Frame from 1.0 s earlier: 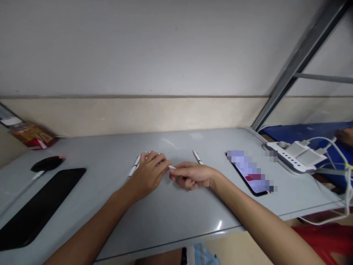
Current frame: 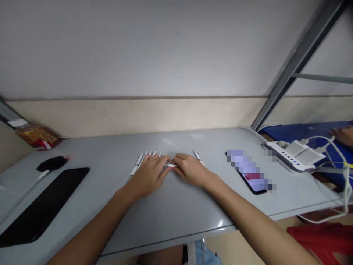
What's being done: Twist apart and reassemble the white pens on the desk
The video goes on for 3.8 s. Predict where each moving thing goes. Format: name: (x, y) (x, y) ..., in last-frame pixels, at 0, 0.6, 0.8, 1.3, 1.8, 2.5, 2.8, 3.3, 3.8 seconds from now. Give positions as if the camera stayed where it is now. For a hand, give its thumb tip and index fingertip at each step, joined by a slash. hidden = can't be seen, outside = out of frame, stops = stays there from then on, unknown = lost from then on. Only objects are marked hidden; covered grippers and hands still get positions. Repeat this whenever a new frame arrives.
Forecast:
white retractable pen: (170, 166) (170, 164) (171, 164) (171, 164) (172, 160) (161, 148) (161, 150) (170, 158) (169, 161)
left hand: (169, 168)/(169, 166) (167, 167)/(167, 169) (165, 167)/(167, 170) (168, 167)/(167, 169) (170, 165)/(173, 162) (160, 153)/(163, 149) (161, 154)/(166, 150) (167, 161)/(170, 159) (167, 163)/(167, 168)
right hand: (171, 168)/(173, 167) (175, 165)/(173, 166) (178, 167)/(172, 164) (178, 166)/(171, 164) (182, 159)/(175, 159) (189, 141)/(183, 142) (188, 143)/(182, 142) (178, 159)/(172, 156) (174, 161)/(173, 161)

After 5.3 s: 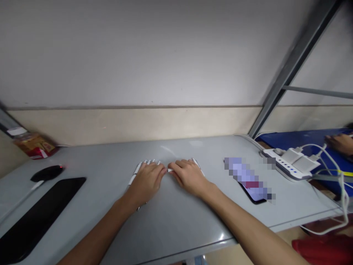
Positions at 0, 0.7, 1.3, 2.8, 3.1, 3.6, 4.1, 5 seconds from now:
white retractable pen: (168, 170) (168, 172) (169, 174) (198, 157) (197, 160) (198, 174) stops
left hand: (166, 170)/(165, 175) (166, 174)/(166, 178) (163, 173)/(165, 176) (157, 173)/(157, 171) (157, 172)/(153, 174) (157, 172)/(157, 170) (157, 172)/(157, 174) (160, 174)/(158, 175)
right hand: (172, 171)/(173, 171) (171, 174)/(173, 173) (173, 174)/(172, 179) (197, 144)/(196, 142) (194, 146)/(192, 145) (192, 161)/(190, 157) (194, 163)/(191, 159) (199, 157)/(198, 155)

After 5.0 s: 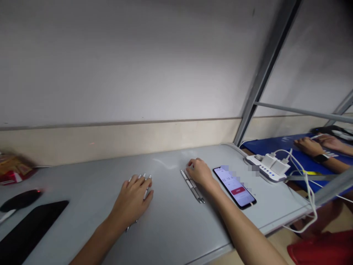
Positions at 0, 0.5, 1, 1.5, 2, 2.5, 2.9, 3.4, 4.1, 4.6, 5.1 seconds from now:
white retractable pen: (146, 194) (146, 194) (156, 194) (161, 177) (160, 180) (156, 181) (158, 179) (159, 178) (159, 180) (160, 174) (158, 181)
left hand: (151, 190)/(150, 191) (150, 189)/(148, 188) (158, 193)/(154, 197) (155, 183)/(155, 184) (152, 184)/(154, 187) (147, 184)/(151, 190) (151, 182)/(152, 188) (153, 183)/(155, 184) (152, 183)/(153, 189) (149, 181)/(155, 177) (154, 184)/(156, 186)
right hand: (190, 169)/(189, 166) (178, 172)/(174, 172) (165, 192)/(160, 182) (170, 175)/(169, 177) (169, 174)/(174, 189) (168, 176)/(171, 185) (171, 175)/(172, 179) (172, 176)/(170, 176) (175, 180)/(171, 179) (182, 170)/(178, 169) (170, 180)/(166, 177)

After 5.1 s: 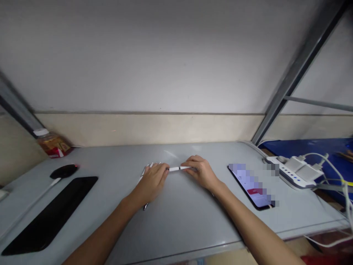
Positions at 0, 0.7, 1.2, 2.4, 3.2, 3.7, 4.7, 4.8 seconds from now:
white retractable pen: (173, 169) (172, 168) (173, 168) (172, 171) (207, 161) (205, 161) (198, 177) (198, 176)
left hand: (169, 171)/(170, 173) (169, 171)/(170, 174) (169, 172)/(171, 174) (163, 171)/(165, 177) (160, 173)/(159, 170) (161, 175)/(163, 162) (160, 173)/(161, 167) (161, 173)/(161, 167)
right hand: (185, 170)/(180, 167) (187, 165)/(187, 173) (184, 172)/(184, 165) (182, 171)/(186, 181) (206, 147)/(206, 142) (204, 148)/(203, 142) (189, 172)/(189, 165) (189, 172)/(189, 165)

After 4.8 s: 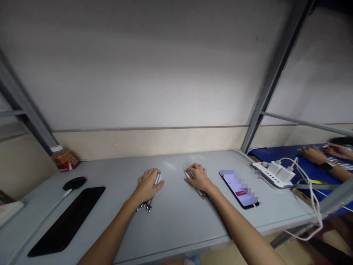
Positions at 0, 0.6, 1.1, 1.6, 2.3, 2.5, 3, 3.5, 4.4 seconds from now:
white retractable pen: (154, 191) (154, 191) (159, 186) (173, 184) (172, 177) (171, 176) (172, 176) (172, 181) (174, 182)
left hand: (162, 181)/(161, 175) (156, 183)/(158, 178) (160, 186)/(156, 188) (175, 183)/(174, 185) (166, 178)/(167, 182) (164, 178)/(165, 185) (168, 179)/(168, 181) (168, 181)/(168, 186) (173, 184)/(172, 188)
right hand: (186, 180)/(186, 173) (191, 178)/(187, 172) (187, 178)/(183, 172) (180, 181)/(177, 177) (182, 173)/(185, 184) (181, 175)/(184, 183) (182, 177)/(179, 176) (179, 182)/(177, 178) (177, 183)/(176, 185)

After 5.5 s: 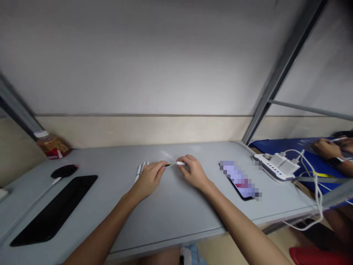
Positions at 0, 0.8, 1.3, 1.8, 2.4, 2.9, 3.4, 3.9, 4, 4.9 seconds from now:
white retractable pen: (172, 164) (171, 171) (170, 171) (171, 171) (171, 173) (174, 178) (170, 175) (185, 164) (193, 165) (195, 164)
left hand: (165, 168)/(169, 167) (169, 173)/(171, 174) (167, 171)/(167, 175) (170, 174)/(169, 169) (166, 175)/(167, 179) (163, 177)/(167, 183) (163, 173)/(164, 180) (169, 176)/(174, 171) (164, 171)/(166, 166) (154, 170)/(154, 162)
right hand: (180, 165)/(177, 164) (175, 173)/(171, 169) (174, 172)/(173, 171) (174, 173)/(172, 171) (172, 174)/(173, 176) (173, 174)/(174, 185) (172, 176)/(173, 183) (190, 151)/(186, 154) (192, 150)/(188, 150) (195, 150)/(193, 147)

